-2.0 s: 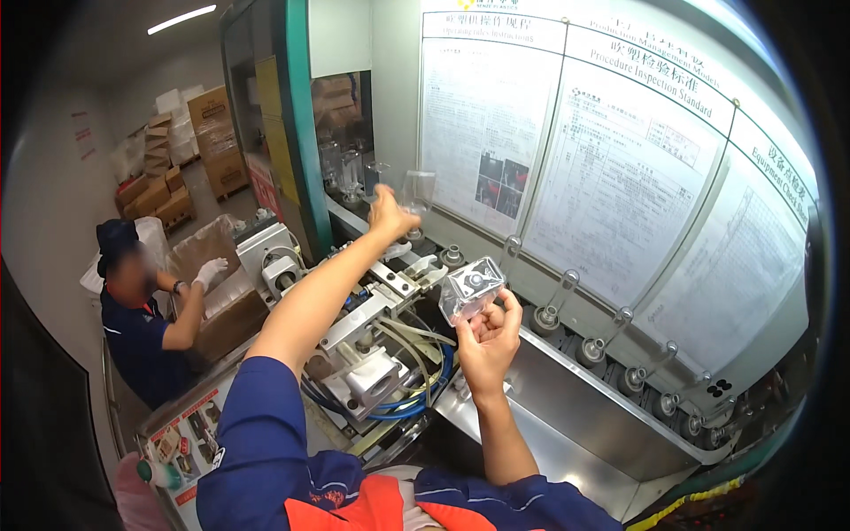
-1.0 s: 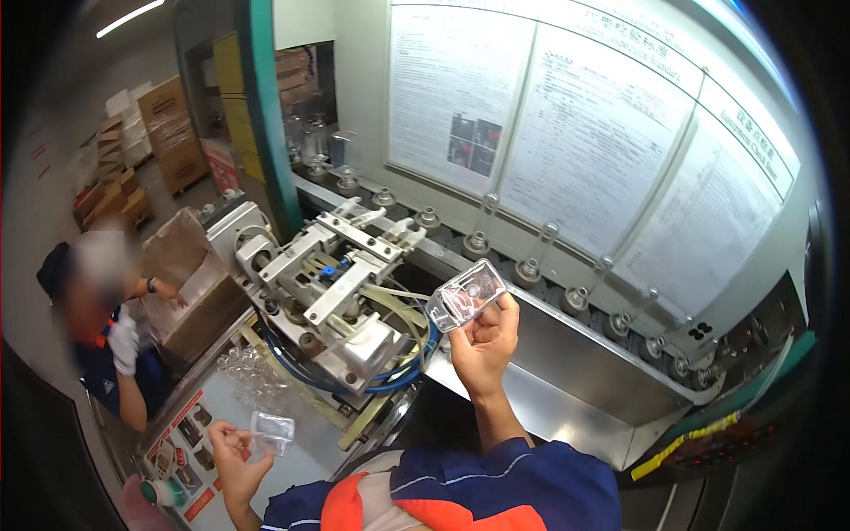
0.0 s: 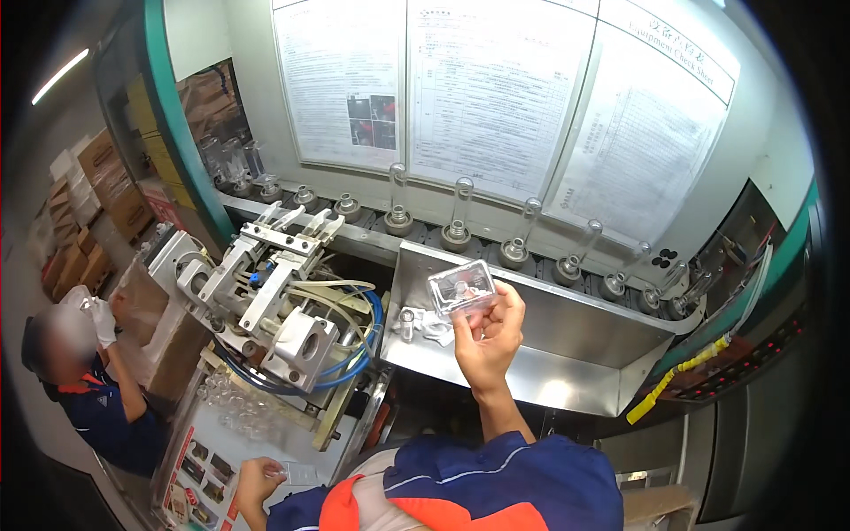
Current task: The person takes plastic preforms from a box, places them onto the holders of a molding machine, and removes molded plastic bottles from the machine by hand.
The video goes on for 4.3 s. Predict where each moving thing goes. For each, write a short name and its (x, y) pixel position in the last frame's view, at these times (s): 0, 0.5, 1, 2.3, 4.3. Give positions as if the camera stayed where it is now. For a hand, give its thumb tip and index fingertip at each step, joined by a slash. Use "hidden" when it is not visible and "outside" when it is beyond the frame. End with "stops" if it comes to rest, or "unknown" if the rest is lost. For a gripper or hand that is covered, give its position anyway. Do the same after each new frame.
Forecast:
clear rectangular plastic bottle: (461, 289) (489, 294) (467, 352) (461, 356) (265, 453)
clear rectangular plastic bottle: (295, 474) (307, 468) (309, 469) (317, 468) (202, 421)
left hand: (283, 479)/(277, 470) (295, 474)/(289, 466) (295, 474)/(290, 466) (304, 473)/(298, 464) (210, 427)/(205, 419)
right hand: (453, 311)/(493, 282) (474, 313)/(516, 291) (450, 358)/(486, 332) (448, 373)/(468, 345) (282, 454)/(273, 444)

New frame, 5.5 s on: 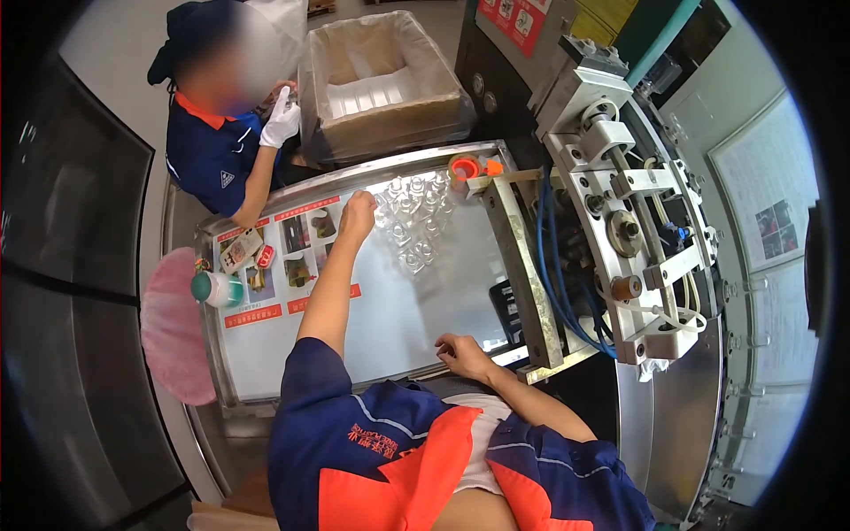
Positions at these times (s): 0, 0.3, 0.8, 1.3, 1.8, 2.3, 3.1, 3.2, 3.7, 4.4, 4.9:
clear rectangular plastic bottle: hidden hidden hidden (716, 203) (716, 203) (702, 200) (707, 307) (704, 323) (691, 340) (674, 387) (660, 408)
clear rectangular plastic bottle: hidden hidden hidden (696, 152) (696, 152) (685, 144) (729, 148) (725, 149) (416, 288) (364, 258) (368, 244)
left hand: (373, 206)/(372, 204) (399, 225)/(401, 222) (446, 270)/(440, 246) (416, 249)/(414, 222) (645, 173)/(641, 168) (686, 180)/(676, 120) (728, 192)/(735, 148) (731, 212)/(735, 175) (401, 308)/(396, 257) (342, 265)/(339, 261) (338, 239)/(339, 231)
right hand: (442, 355)/(437, 345) (445, 353)/(442, 343) (447, 353)/(443, 345) (473, 370)/(473, 359) (713, 289)/(721, 285) (703, 233)/(726, 232) (717, 317)/(745, 319) (715, 326)/(745, 330) (696, 338)/(734, 344) (679, 387)/(714, 399) (662, 408)/(694, 417)

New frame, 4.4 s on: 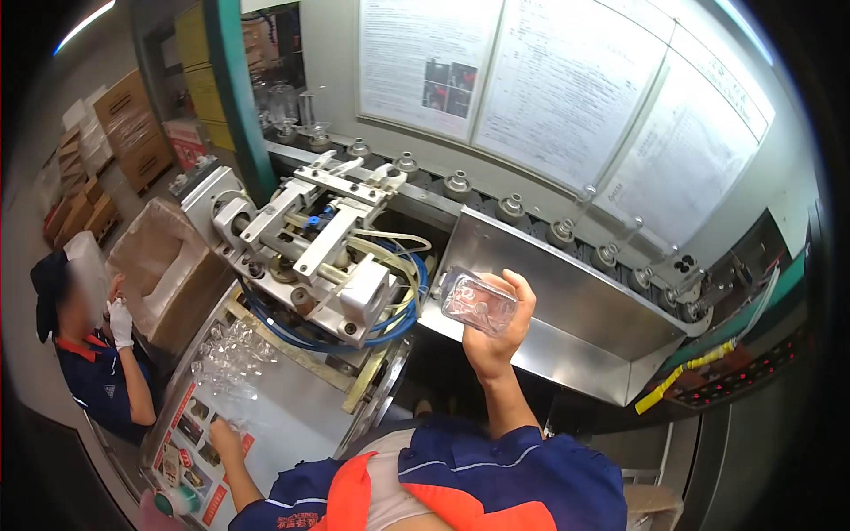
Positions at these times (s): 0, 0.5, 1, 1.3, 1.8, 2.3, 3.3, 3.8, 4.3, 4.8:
clear rectangular plastic bottle: (477, 303) (497, 325) (500, 339) (484, 354) (506, 363) (510, 363) (501, 366) (496, 371) (484, 370) (352, 431)
left hand: (229, 429)/(225, 427) (213, 413)/(210, 407) (229, 415)/(226, 408) (379, 434)/(379, 431) (488, 354)/(489, 346) (497, 359)/(502, 352) (486, 357)/(492, 353) (477, 366)/(482, 359) (460, 373)/(466, 364) (335, 434)/(334, 435)
right hand: (466, 302)/(508, 272) (489, 326)/(526, 300) (486, 339)/(522, 310) (480, 351)/(500, 313) (515, 358)/(517, 323) (522, 357)/(519, 326) (517, 354)/(509, 326) (509, 355)/(500, 329) (495, 361)/(481, 333) (498, 331)/(494, 317)

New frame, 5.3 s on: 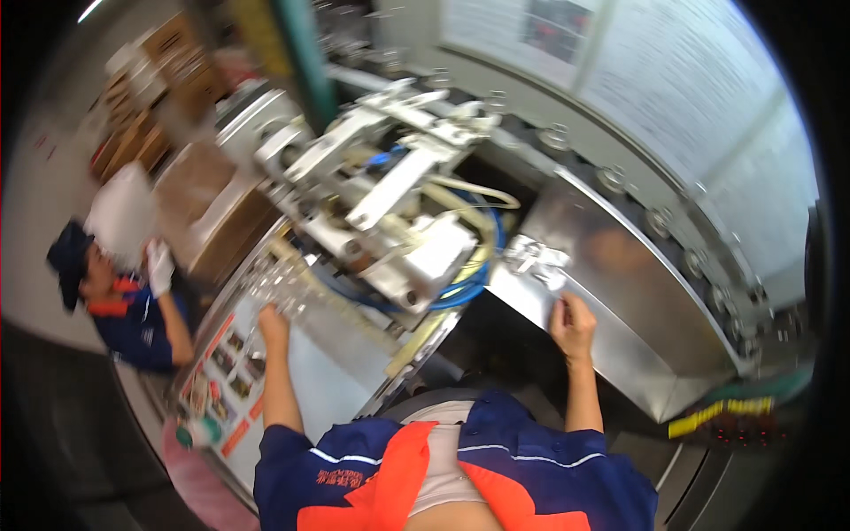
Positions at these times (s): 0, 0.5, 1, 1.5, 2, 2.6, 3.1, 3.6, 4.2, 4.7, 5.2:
clear plastic preform tube: hidden hidden hidden hidden outside (628, 425) (580, 405) (634, 190) (652, 182) hidden hidden
clear plastic preform tube: hidden hidden hidden hidden outside (580, 528) (631, 424) (720, 313) (705, 241) stops
left hand: (280, 313)/(277, 304) (351, 329)/(342, 323) (516, 422)/(504, 421) (537, 529)/(536, 524) outside (625, 427)/(623, 432) (568, 410)/(569, 412) (656, 233)/(641, 202) (658, 215)/(654, 182) (613, 442)/(611, 437) outside
right hand: (563, 303)/(565, 298) (551, 312)/(555, 305) (566, 499)/(567, 498) outside outside outside/(569, 530) (628, 434)/(629, 428) (704, 311)/(725, 304) (697, 285)/(723, 277) outside outside

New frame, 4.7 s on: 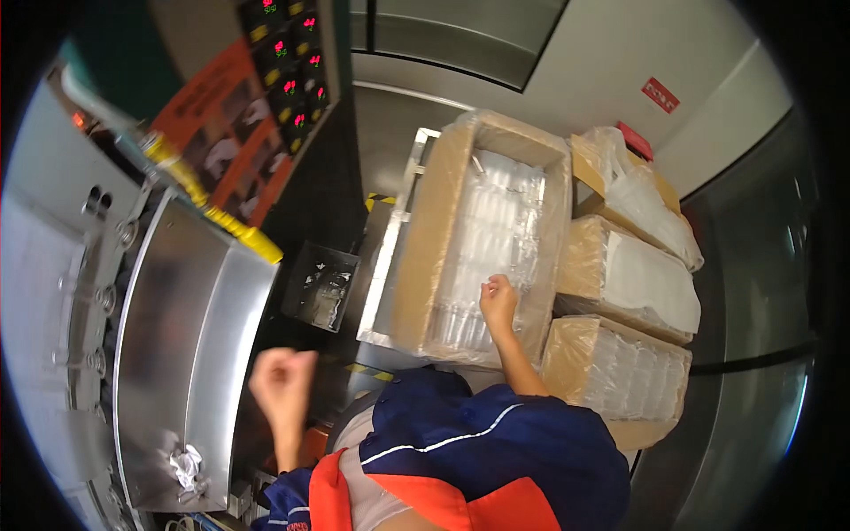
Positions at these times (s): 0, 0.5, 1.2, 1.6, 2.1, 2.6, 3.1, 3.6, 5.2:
clear plastic preform tube: hidden (481, 211) (497, 213) (309, 266) (262, 395) (106, 511) (99, 495) hidden hidden
clear plastic preform tube: hidden (515, 197) (515, 196) (451, 219) (322, 255) (132, 405) (88, 450) hidden hidden
left hand: (295, 362)/(289, 373) (486, 208)/(484, 216) (483, 227)/(483, 230) (302, 286)/(314, 282) (277, 418)/(274, 414) (116, 502)/(124, 524) (112, 489)/(117, 510) (183, 433)/(208, 444) (465, 257)/(459, 262)
right hand: (485, 285)/(488, 281) (513, 200)/(520, 196) (506, 202)/(518, 198) (448, 243)/(451, 231) (325, 263)/(319, 264) (147, 436)/(120, 410) (107, 457)/(89, 437) (351, 371)/(353, 369) (470, 296)/(476, 291)

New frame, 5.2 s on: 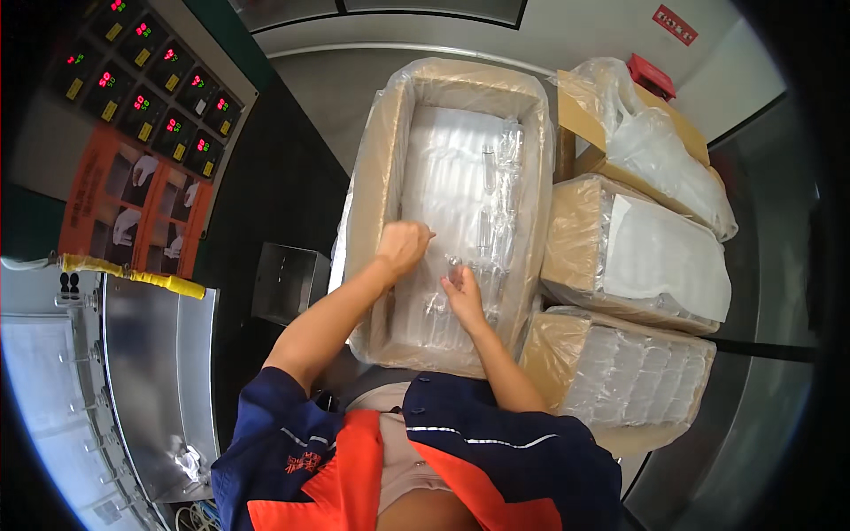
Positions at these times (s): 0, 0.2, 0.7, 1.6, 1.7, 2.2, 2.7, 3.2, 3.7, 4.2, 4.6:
bunch of clear plastic preforms: (456, 271) (457, 268) (436, 306) (430, 322) (432, 321) (441, 305) (439, 311) (443, 313) (433, 322) (448, 314) (456, 309)
clear plastic preform tube: hidden hidden hidden (461, 173) (459, 168) (448, 156) (432, 307) hidden hidden hidden hidden
left hand: (424, 240)/(419, 245) (438, 192)/(430, 192) (458, 240)/(461, 229) (462, 171)/(441, 177) (464, 179)/(443, 180) (431, 131)/(432, 126) (428, 310)/(438, 293) (415, 297)/(410, 299) (430, 318)/(440, 303) (419, 289)/(417, 286) (445, 310)/(448, 288)
right hand: (441, 279)/(448, 273) (446, 276)/(452, 270) (438, 322)/(433, 314) (422, 339)/(424, 332) (424, 336)/(428, 327) (431, 313)/(438, 303) (431, 317)/(435, 306) (433, 323)/(439, 308) (433, 336)/(432, 318) (443, 335)/(446, 327) (455, 327)/(466, 313)

